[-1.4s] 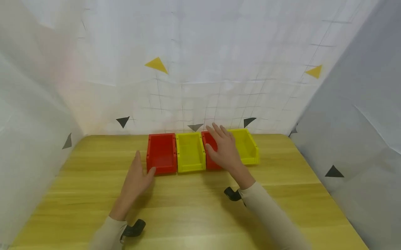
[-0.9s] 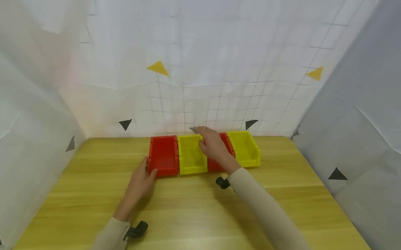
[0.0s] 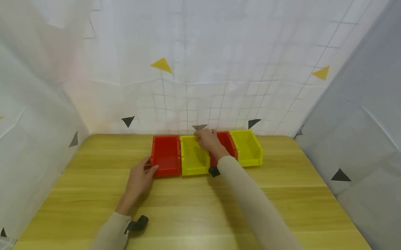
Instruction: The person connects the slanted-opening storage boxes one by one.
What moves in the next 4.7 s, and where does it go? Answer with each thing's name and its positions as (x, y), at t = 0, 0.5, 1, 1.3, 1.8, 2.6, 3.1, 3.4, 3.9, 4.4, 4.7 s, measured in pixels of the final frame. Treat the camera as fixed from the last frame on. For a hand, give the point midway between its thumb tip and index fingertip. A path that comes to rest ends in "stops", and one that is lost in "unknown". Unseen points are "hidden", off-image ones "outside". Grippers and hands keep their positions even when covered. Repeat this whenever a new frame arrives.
red storage box: (167, 156) (162, 159) (160, 162) (160, 164) (161, 170) (171, 191) (173, 200) stops
yellow storage box: (195, 155) (194, 154) (196, 158) (200, 161) (204, 169) (211, 186) (214, 194) (215, 196) (212, 196) stops
left hand: (160, 162) (155, 166) (153, 171) (152, 173) (153, 180) (162, 201) (164, 208) (159, 189) (164, 185) stops
right hand: (199, 138) (196, 134) (199, 134) (203, 136) (206, 141) (215, 156) (218, 165) (219, 166) (217, 167) (215, 167) (214, 168)

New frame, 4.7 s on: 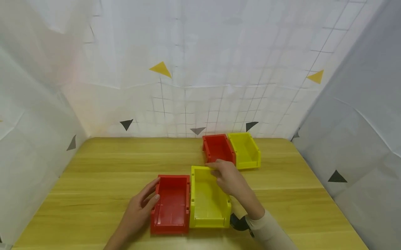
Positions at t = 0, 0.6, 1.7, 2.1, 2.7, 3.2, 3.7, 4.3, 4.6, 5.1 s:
right hand: (213, 170) (210, 170) (190, 188) (190, 188) unknown

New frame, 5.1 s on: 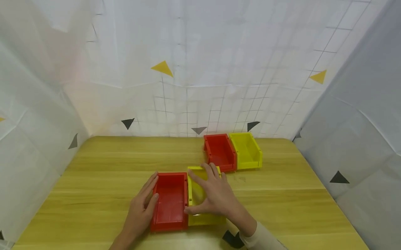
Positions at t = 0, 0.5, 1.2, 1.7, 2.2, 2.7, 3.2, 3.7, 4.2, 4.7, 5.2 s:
red storage box: (170, 201) (169, 202) (168, 202) (161, 201) (159, 201) stops
yellow storage box: (206, 196) (204, 201) (203, 200) (193, 199) stops
red storage box: (220, 153) (220, 153) (220, 153) (220, 153) (220, 153) (220, 154) (221, 156) (225, 150) (229, 157) (231, 164) (236, 171)
right hand: (190, 191) (189, 195) (187, 196) (198, 171) (220, 137) (222, 136) (225, 139) (229, 132) (231, 136) (231, 140) (236, 147)

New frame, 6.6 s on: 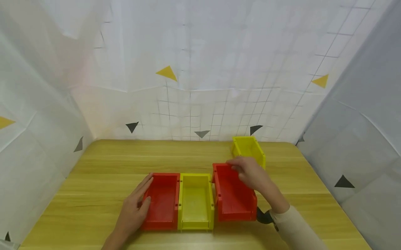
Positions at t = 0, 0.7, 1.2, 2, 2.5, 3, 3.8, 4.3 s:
right hand: (234, 167) (235, 169) (233, 171) (221, 181) (215, 186) stops

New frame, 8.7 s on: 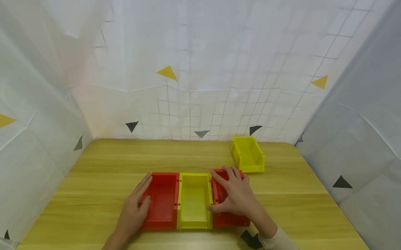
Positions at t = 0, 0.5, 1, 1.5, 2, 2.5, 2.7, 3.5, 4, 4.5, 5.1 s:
right hand: (212, 188) (213, 189) (212, 190) (212, 192) (212, 193) (212, 194) (213, 194) (247, 149) (257, 145) (260, 147) (266, 147)

